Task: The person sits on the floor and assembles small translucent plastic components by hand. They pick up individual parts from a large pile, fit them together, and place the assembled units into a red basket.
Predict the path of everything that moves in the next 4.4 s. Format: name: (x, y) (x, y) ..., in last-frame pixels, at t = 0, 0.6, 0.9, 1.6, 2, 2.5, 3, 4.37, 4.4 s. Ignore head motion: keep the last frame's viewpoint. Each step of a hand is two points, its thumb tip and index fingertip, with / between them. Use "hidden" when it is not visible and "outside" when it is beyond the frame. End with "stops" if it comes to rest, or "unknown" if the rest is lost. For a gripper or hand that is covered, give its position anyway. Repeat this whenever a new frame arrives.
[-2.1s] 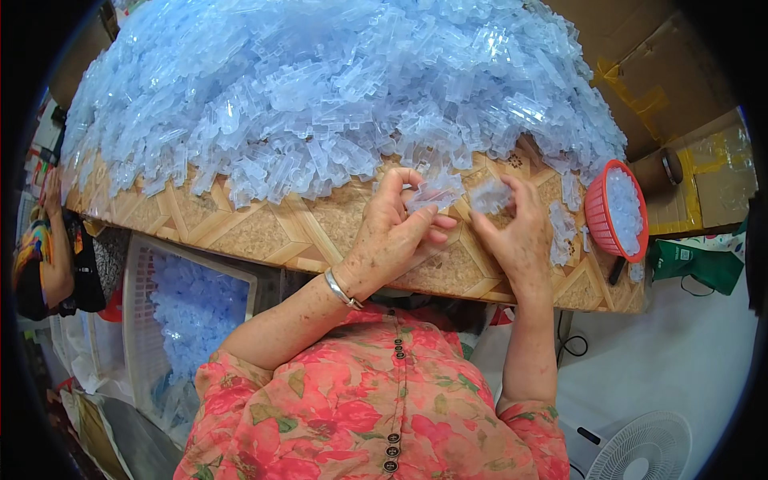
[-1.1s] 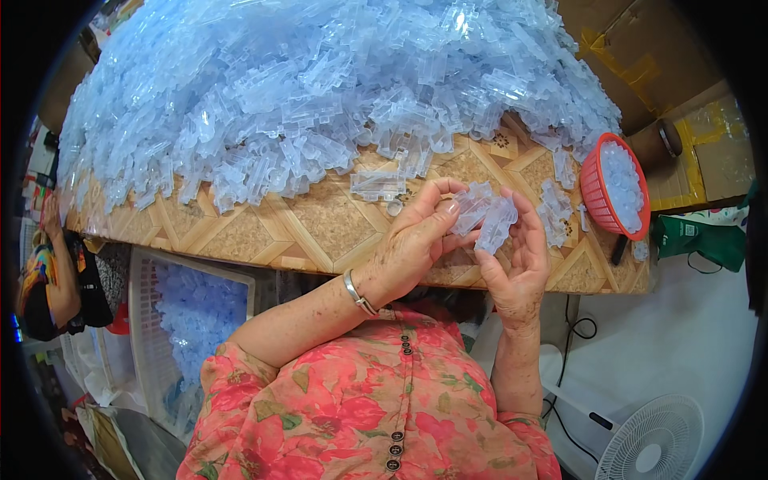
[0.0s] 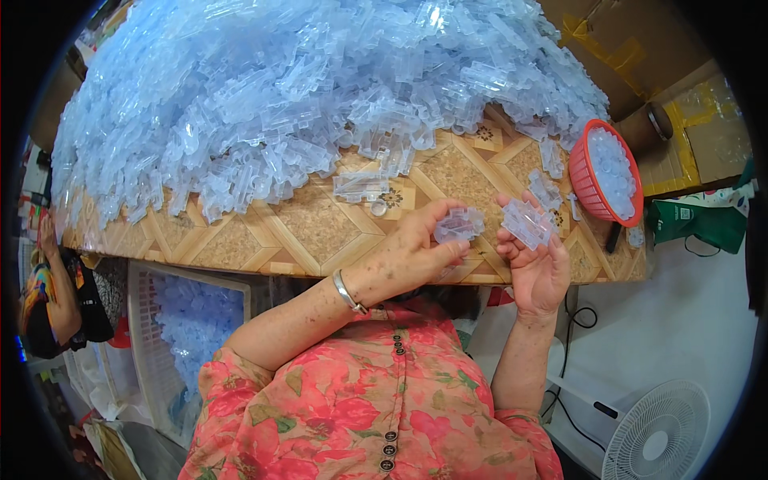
translucent plastic shell half: (458, 224) (507, 207) (514, 195) stops
translucent plastic shell half: (527, 223) (508, 238) (488, 231) (495, 223) (495, 223) (495, 223) (495, 223) (466, 231) (466, 230)
translucent plastic shell with round hole: (360, 185) (360, 185) (360, 185) (376, 197) (384, 208) (389, 210) (386, 217) (381, 202) (381, 202)
small clear plastic ring: (378, 208) (378, 208) (378, 208) (407, 209) (424, 210) stops
left hand: (465, 242)/(468, 210) (486, 257)/(510, 210) (453, 244)/(477, 201) (359, 229)/(360, 180) (364, 242)/(373, 191) (373, 224)/(388, 174) (373, 227)/(370, 194) (369, 216)/(358, 200) (369, 216)/(356, 201)
right hand: (554, 232)/(525, 193) (511, 261)/(523, 224) (495, 247)/(504, 223) (384, 225)/(405, 200) (425, 218)/(434, 203) (495, 209)/(508, 190) (500, 243)/(529, 220) (477, 259)/(468, 198) (477, 259)/(468, 199)

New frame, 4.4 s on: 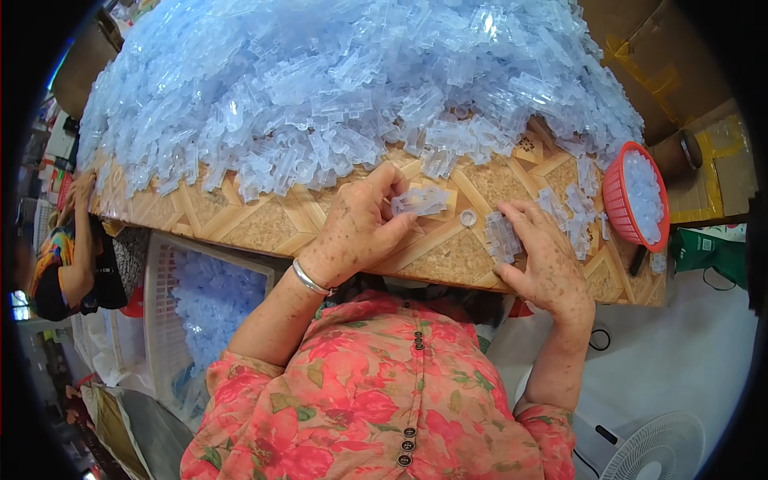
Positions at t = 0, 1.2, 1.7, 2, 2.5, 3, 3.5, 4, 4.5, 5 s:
translucent plastic shell half: (502, 236) (493, 215) (495, 223) (497, 229) (499, 232) (498, 232) (498, 234) stops
translucent plastic shell with round hole: (420, 200) (472, 218) (477, 214) (486, 223) (491, 227) stops
left hand: (407, 213)/(396, 197) (456, 207)/(471, 193) (464, 216)/(481, 173) (475, 231)/(495, 180) (479, 243)/(502, 196) (479, 241)/(497, 194) (477, 242)/(498, 196) stops
right hand: (507, 267)/(504, 206) (460, 253)/(512, 200) (459, 255)/(510, 194) (460, 258)/(512, 200) (464, 258)/(518, 203) (462, 257)/(517, 202) (456, 259)/(515, 201) (454, 258)/(512, 201) stops

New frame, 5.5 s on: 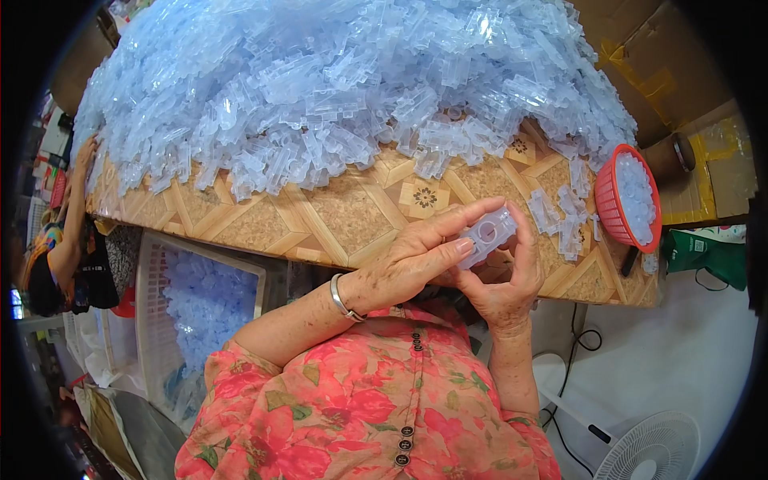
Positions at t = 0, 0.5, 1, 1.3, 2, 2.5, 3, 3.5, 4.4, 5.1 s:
translucent plastic shell half: (487, 238) (487, 240) (490, 238) (466, 230) (430, 244) (445, 241) (469, 241) (470, 242) (461, 251) (462, 244)
translucent plastic shell with round hole: (486, 234) (486, 236) (489, 234) (466, 226) (430, 242) (446, 239) (470, 239) (470, 240) (460, 248) (461, 241)
small clear plastic ring: hidden hidden hidden hidden (460, 219) (494, 228) (517, 248) (487, 238) (468, 247) (467, 242)
left hand: (472, 247)/(494, 202) (471, 249)/(492, 204) (479, 271)/(500, 203) (454, 258)/(469, 210) (418, 255)/(432, 225) (434, 256)/(447, 221) (459, 258)/(471, 222) (459, 256)/(471, 220) (448, 263)/(457, 232) (445, 258)/(458, 224)
right hand: (449, 258)/(511, 203) (451, 259)/(510, 208) (446, 263)/(512, 209) (452, 260)/(496, 207) (469, 232)/(472, 202) (494, 239)/(496, 220) (513, 260)/(524, 245) (486, 256)/(498, 234) (462, 257)/(473, 234) (457, 254)/(468, 226)

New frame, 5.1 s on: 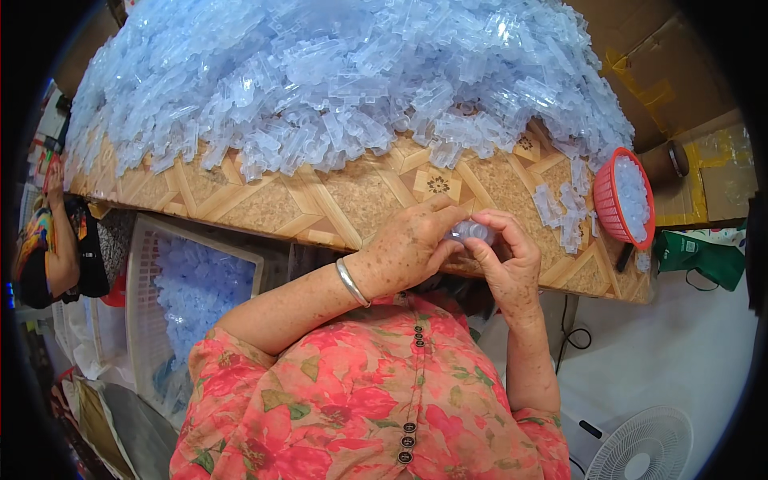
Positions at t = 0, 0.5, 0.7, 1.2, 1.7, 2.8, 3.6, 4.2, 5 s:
translucent plastic shell half: (472, 233) (469, 236) (467, 235) (469, 249) (476, 242) hidden hidden hidden hidden
translucent plastic shell with round hole: (470, 230) (468, 233) (466, 233) (468, 247) (476, 241) hidden hidden hidden hidden
left hand: (455, 246)/(468, 213) (477, 239)/(477, 221) (475, 232)/(483, 224) (473, 243)/(481, 236) (482, 237)/(483, 230) (490, 253)/(493, 243) (163, 272)/(147, 251) (464, 235)/(469, 215) (453, 239)/(461, 220)
right hand: (466, 243)/(478, 216) (483, 231)/(477, 232) (483, 224)/(472, 231) (477, 234)/(470, 240) (485, 224)/(465, 227) (480, 234)/(477, 242) (473, 244)/(466, 235) (513, 216)/(509, 213) (539, 112)/(558, 98)

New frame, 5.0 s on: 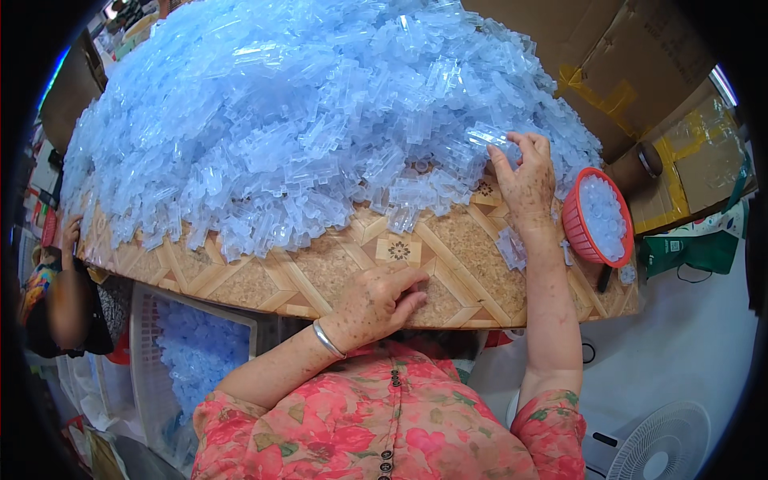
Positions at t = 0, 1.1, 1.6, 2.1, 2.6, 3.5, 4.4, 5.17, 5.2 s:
translucent plastic shell half: (510, 248) (510, 248) (510, 250) (491, 274) (491, 264) (464, 271) (500, 253) stops
clear ribbed plastic shell: (492, 142) (456, 279) (458, 280) (438, 266) (434, 266) (433, 264) (451, 272) (439, 261) (439, 261)
left hand: (420, 297)/(425, 278) (439, 298)/(446, 250) (445, 295)/(451, 258) (433, 282)/(428, 248) (429, 281)/(424, 246) (430, 279)/(422, 246) (448, 277)/(454, 249) (419, 252)/(438, 235) (418, 252)/(437, 234)
right hand: (495, 153)/(513, 133) (496, 293)/(488, 282) (505, 273)/(518, 260) (496, 292)/(509, 269) (487, 298)/(484, 277) (446, 295)/(478, 242) (517, 272)/(516, 247) (539, 210)/(550, 206) (539, 210)/(549, 207)

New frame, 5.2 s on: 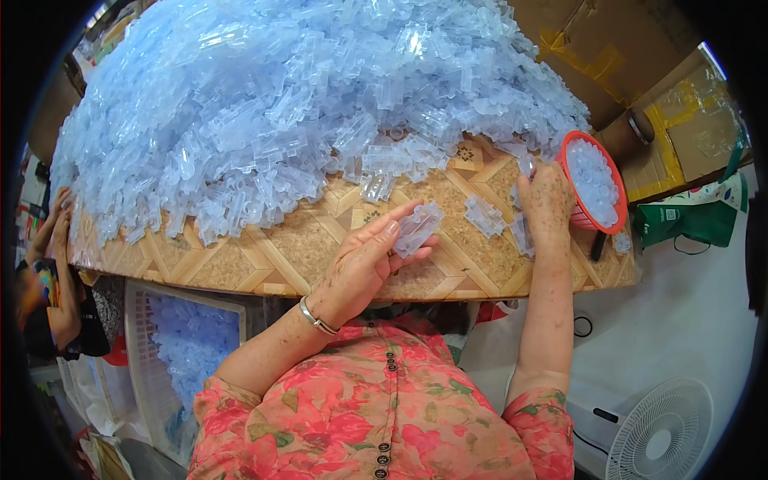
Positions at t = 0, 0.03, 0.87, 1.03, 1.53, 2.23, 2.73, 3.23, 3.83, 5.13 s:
clear ribbed plastic shell: (416, 228) (416, 228) (392, 210) (396, 214) (400, 221) (418, 246) (432, 262) (446, 257) (438, 249) (445, 252)
translucent plastic shell half: (527, 163) (527, 164) (432, 243) (433, 245) (445, 240) (458, 233) stops
translucent plastic shell piece: hidden hidden hidden hidden hidden hidden hidden hidden (513, 98) (507, 174)
left hand: (394, 219)/(417, 202) (393, 219)/(416, 202) (378, 210)/(389, 187) (381, 217)/(392, 189) (385, 218)/(401, 198) (399, 232)/(420, 226) (432, 274)/(440, 244) (444, 267)/(450, 242) (437, 249)/(438, 236) (434, 248)/(426, 241)
right hand: (526, 176)/(537, 172) (526, 176)/(537, 173) (450, 268)/(460, 236) (443, 269)/(453, 241) (454, 259)/(464, 226) (469, 254)/(480, 224) (471, 255)/(481, 228) (500, 234)/(510, 210) (521, 106)/(515, 85) (521, 181)/(503, 172)

